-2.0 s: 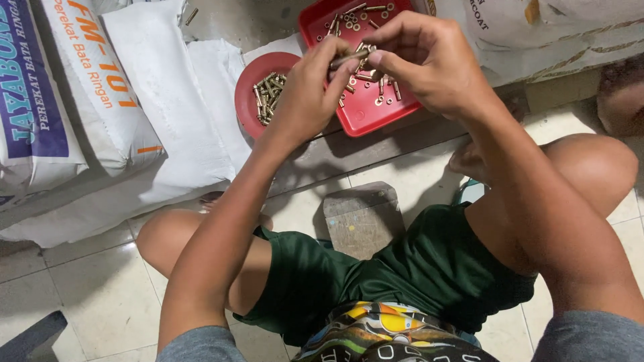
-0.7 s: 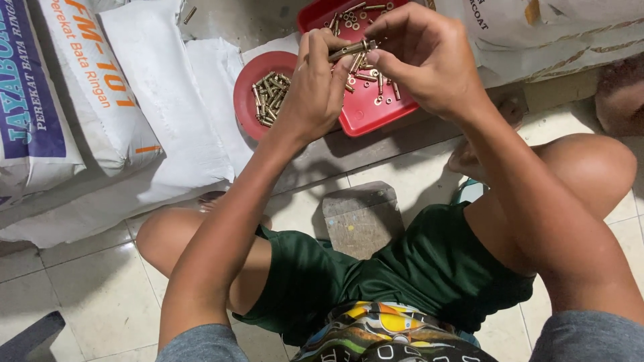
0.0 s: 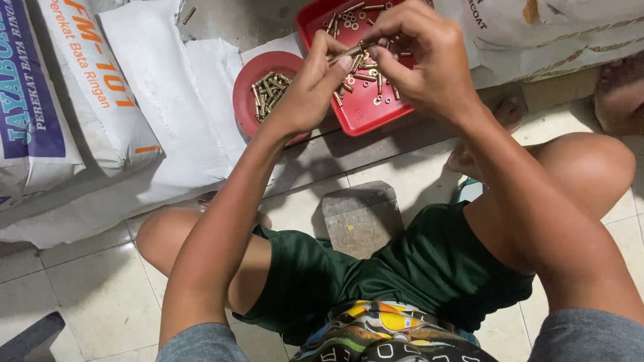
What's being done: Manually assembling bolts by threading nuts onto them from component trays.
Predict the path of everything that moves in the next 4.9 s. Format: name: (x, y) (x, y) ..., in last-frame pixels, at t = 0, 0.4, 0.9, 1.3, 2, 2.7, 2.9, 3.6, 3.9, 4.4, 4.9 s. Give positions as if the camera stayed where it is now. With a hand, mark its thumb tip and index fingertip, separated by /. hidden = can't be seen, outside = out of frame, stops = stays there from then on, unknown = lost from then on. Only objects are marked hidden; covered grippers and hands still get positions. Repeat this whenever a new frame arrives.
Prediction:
brass-colored anchor bolt: (348, 53) (346, 56) (352, 61) (357, 66) hidden hidden hidden hidden hidden hidden hidden
brass-colored anchor bolt: hidden hidden hidden hidden hidden hidden hidden (292, 88) (312, 52) (358, 49) (352, 54)
left hand: (349, 59)/(346, 61) (347, 60)/(343, 65) (351, 66)/(346, 72) (359, 66)/(359, 70) (304, 52)/(283, 24) (264, 128)/(266, 115) (264, 128)/(266, 117) (281, 94)/(283, 119) (321, 56)/(322, 74) (357, 61)/(344, 81) (348, 60)/(337, 87)
right hand: (380, 45)/(372, 39) (382, 29)/(378, 8) (384, 38)/(383, 23) (368, 65)/(365, 57) (376, 21)/(399, 12) (300, 95)/(299, 94) (299, 92)/(300, 90) (304, 92)/(307, 97) (322, 65)/(324, 67) (367, 40)/(371, 50) (360, 50)/(355, 45)

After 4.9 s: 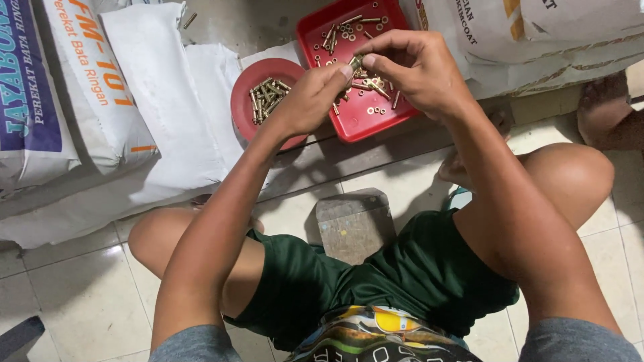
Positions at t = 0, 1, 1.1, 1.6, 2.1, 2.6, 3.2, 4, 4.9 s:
right hand: (362, 59)/(358, 55) (368, 68)/(358, 56) (367, 62)/(359, 50) (366, 63)/(364, 62) (364, 59)/(364, 66) (366, 64)/(365, 58) (374, 65)/(365, 55) (365, 59)/(359, 45) (378, 41)/(373, 35)

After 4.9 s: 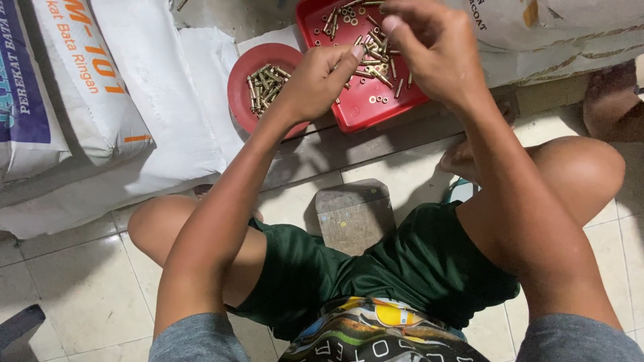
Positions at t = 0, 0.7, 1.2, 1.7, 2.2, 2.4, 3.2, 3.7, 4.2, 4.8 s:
brass-colored anchor bolt: (359, 48) (361, 53) (376, 32) hidden hidden hidden hidden hidden hidden hidden
brass-colored anchor bolt: hidden hidden hidden hidden hidden hidden (305, 65) (398, 5) (389, 34) (364, 51)
left hand: (362, 48)/(332, 74) (360, 50)/(341, 80) (358, 35)/(373, 31) (305, 40)/(276, 1) (275, 111)/(269, 103) (278, 113)/(272, 102) (300, 57)/(302, 84) (396, 14)/(397, 22) (388, 34)/(371, 53) (360, 53)/(358, 81)
right hand: (385, 25)/(379, 18) (371, 47)/(365, 36) (396, 29)/(390, 24) outside/(392, 11) (298, 94)/(302, 91) (295, 90)/(300, 88) (313, 63)/(323, 78) (405, 12)/(405, 6) (391, 22)/(402, 36) (367, 50)/(368, 43)

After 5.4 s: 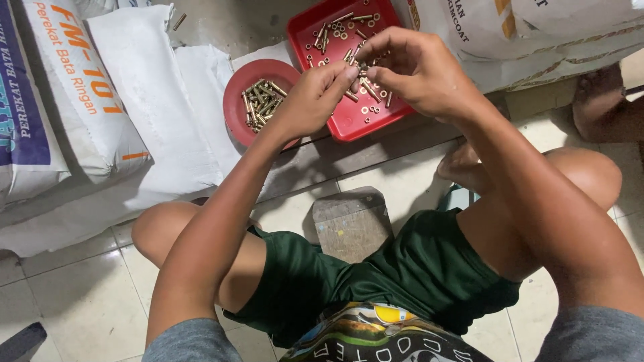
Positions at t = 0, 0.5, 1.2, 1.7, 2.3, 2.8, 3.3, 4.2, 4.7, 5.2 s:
left hand: (357, 70)/(356, 95) (355, 73)/(349, 62) (355, 74)/(358, 63) (355, 72)/(359, 72) (352, 66)/(357, 81) (355, 70)/(351, 93) (353, 65)/(355, 90) (351, 49)/(338, 24) (278, 67)/(273, 65) (276, 138)/(274, 132)
right hand: (365, 69)/(360, 56) (365, 54)/(370, 64) (362, 57)/(371, 67) (363, 64)/(366, 58) (369, 55)/(370, 45) (357, 69)/(356, 60) (378, 44)/(376, 28) (383, 43)/(391, 23) (327, 61)/(326, 35) (286, 116)/(284, 112)

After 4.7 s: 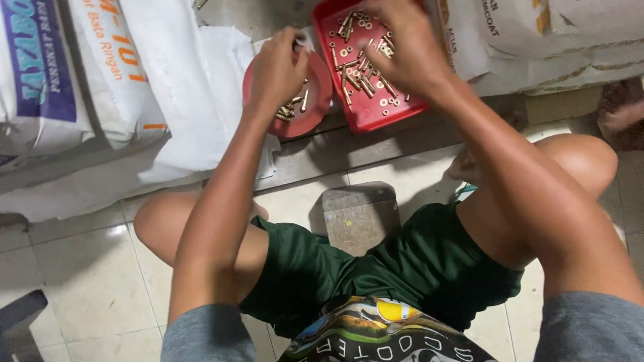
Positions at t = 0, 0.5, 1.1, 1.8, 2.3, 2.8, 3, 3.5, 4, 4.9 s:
brass-colored anchor bolt: hidden hidden hidden (352, 43) (395, 50) (387, 43) stops
left hand: (307, 47)/(302, 45) (294, 123)/(291, 118) (289, 125)/(292, 117) (349, 45)/(351, 58) (391, 54)/(392, 60) (382, 46)/(379, 64) (382, 48)/(381, 64) (383, 49)/(383, 66) stops
right hand: (359, 42)/(361, 15) (306, 101)/(304, 97) (311, 111)/(306, 103) (367, 37)/(364, 35) (403, 38)/(407, 48) (395, 38)/(392, 29) (396, 36)/(399, 47) (396, 34)/(401, 47) (392, 45)/(393, 40) (395, 46)/(396, 37)

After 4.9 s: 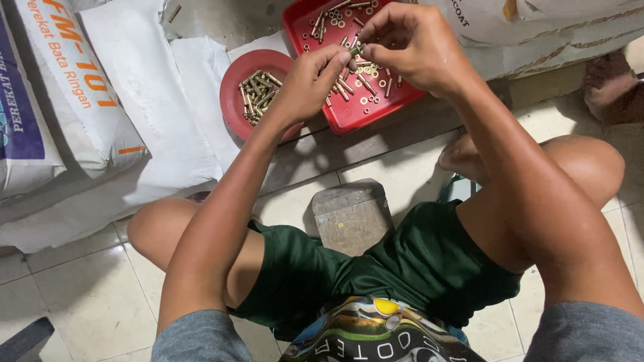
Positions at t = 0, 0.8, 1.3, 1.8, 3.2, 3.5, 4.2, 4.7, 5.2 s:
brass-colored anchor bolt: hidden hidden hidden hidden hidden hidden hidden (262, 97) (299, 78)
left hand: (348, 54)/(352, 74) (347, 52)/(349, 77) (340, 51)/(349, 74) (341, 54)/(349, 78) (277, 38)/(262, 5) (254, 95)/(258, 88) (254, 140)/(261, 131) (262, 108)/(260, 95) (301, 85)/(299, 88)
right hand: (363, 49)/(363, 40) (359, 37)/(361, 42) (371, 28)/(368, 18) (357, 56)/(350, 44) outside (295, 56)/(293, 52) (275, 110)/(273, 102) (271, 101)/(271, 99) (305, 68)/(309, 78)

